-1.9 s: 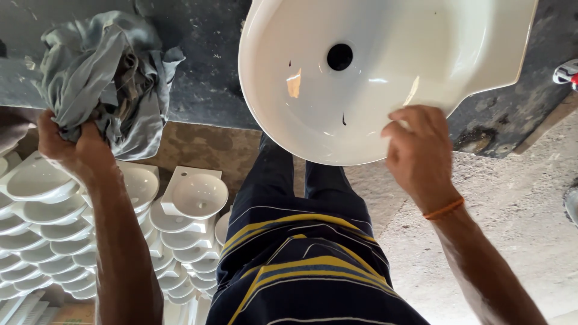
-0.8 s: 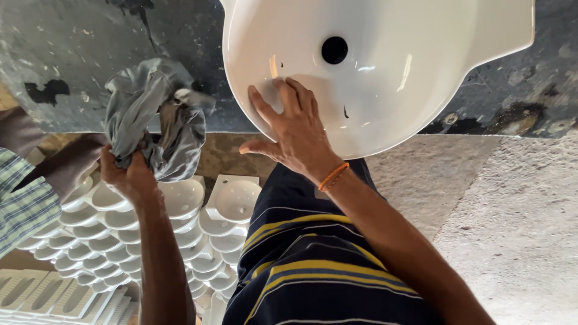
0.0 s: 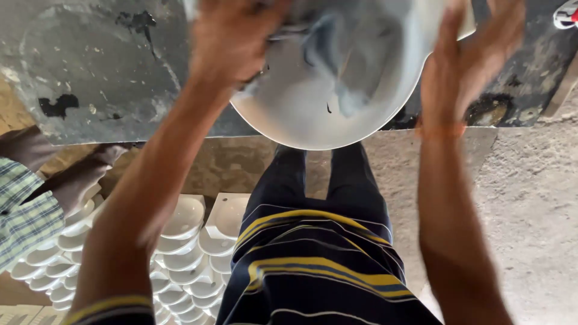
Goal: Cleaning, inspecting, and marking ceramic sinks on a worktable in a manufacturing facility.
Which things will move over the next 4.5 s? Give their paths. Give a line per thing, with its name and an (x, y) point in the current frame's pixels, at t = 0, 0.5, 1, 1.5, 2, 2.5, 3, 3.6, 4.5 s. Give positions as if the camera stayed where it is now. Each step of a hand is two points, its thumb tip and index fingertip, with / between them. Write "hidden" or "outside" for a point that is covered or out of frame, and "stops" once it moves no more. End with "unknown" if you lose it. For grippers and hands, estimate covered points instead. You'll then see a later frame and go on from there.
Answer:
white ceramic corner sink: (330, 50) (298, 42) (290, 38) (273, 42) (283, 17) outside outside outside outside
grey cleaning cloth: (334, 45) (365, 13) (259, 63) (244, 78) (259, 75) (301, 56) outside outside outside
left hand: (254, 48)/(273, 2) (413, 26)/outside (272, 55)/(269, 25) (294, 121)/(294, 115) (312, 93)/(314, 74) (354, 25)/(348, 20) outside outside outside
right hand: (454, 19)/(479, 9) outside/(447, 1) outside outside outside outside outside (546, 111)/(524, 97) (485, 153)/(473, 142)

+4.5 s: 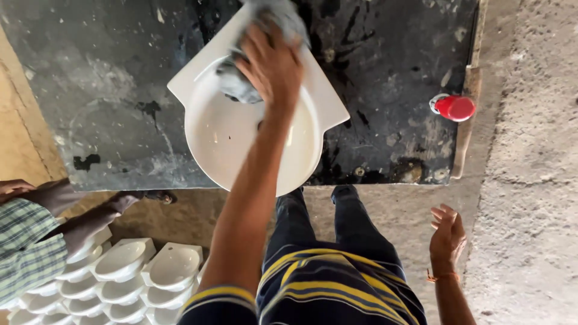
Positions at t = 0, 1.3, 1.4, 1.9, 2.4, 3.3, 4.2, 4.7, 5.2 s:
white ceramic corner sink: (256, 108) (267, 105) (269, 108) (270, 117) (267, 116) (263, 113) (233, 127) (247, 128) (253, 121)
grey cleaning cloth: (257, 50) (215, 169) (216, 176) (250, 189) (251, 187) (247, 182) (324, 116) (233, 93) (264, 180)
left hand: (295, 40)/(271, 20) (245, 160)/(243, 153) (244, 161)/(243, 153) (272, 174)/(272, 165) (281, 188)/(281, 181) (275, 171)/(265, 156) (321, 140)/(304, 121) (244, 119)/(251, 111) (275, 188)/(270, 176)
right hand: (445, 209)/(437, 202) (311, 98)/(358, 80) (311, 99)/(358, 81) (313, 99)/(357, 85) (313, 102)/(357, 86) (316, 96)/(357, 83) (341, 106)/(352, 88) (343, 105)/(362, 88) (352, 87)/(364, 76)

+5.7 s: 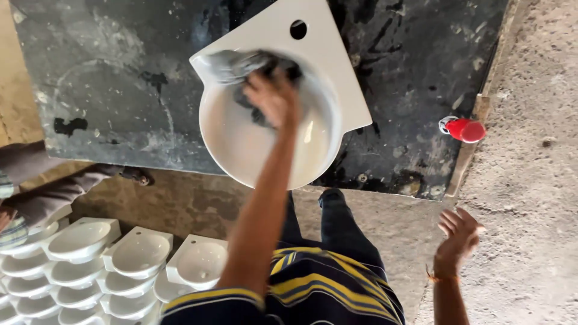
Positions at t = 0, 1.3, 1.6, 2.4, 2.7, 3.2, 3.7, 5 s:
white ceramic corner sink: (278, 99) (278, 99) (278, 99) (310, 90) (320, 96) (331, 84) (303, 91) (265, 122)
grey cleaning cloth: (257, 77) (251, 179) (69, 74) (110, 89) (110, 89) (110, 89) (110, 89) hidden
red self-inking stamp: (462, 129) (453, 109) (461, 139) (430, 142) (435, 108) (423, 92) (477, 128) (454, 230)
left hand: (279, 69)/(252, 70) (268, 202)/(274, 191) (60, 92)/(57, 87) (217, 146)/(212, 149) (210, 147)/(208, 154) (221, 136)/(216, 140) (203, 144)/(202, 154) (219, 87)/(217, 74)
right hand: (478, 214)/(456, 204) (441, 122)/(468, 99) (464, 145)/(485, 134) (454, 139)/(452, 131) (450, 107)/(449, 95) (420, 99)/(431, 80) (451, 143)/(482, 127) (322, 138)/(320, 153)

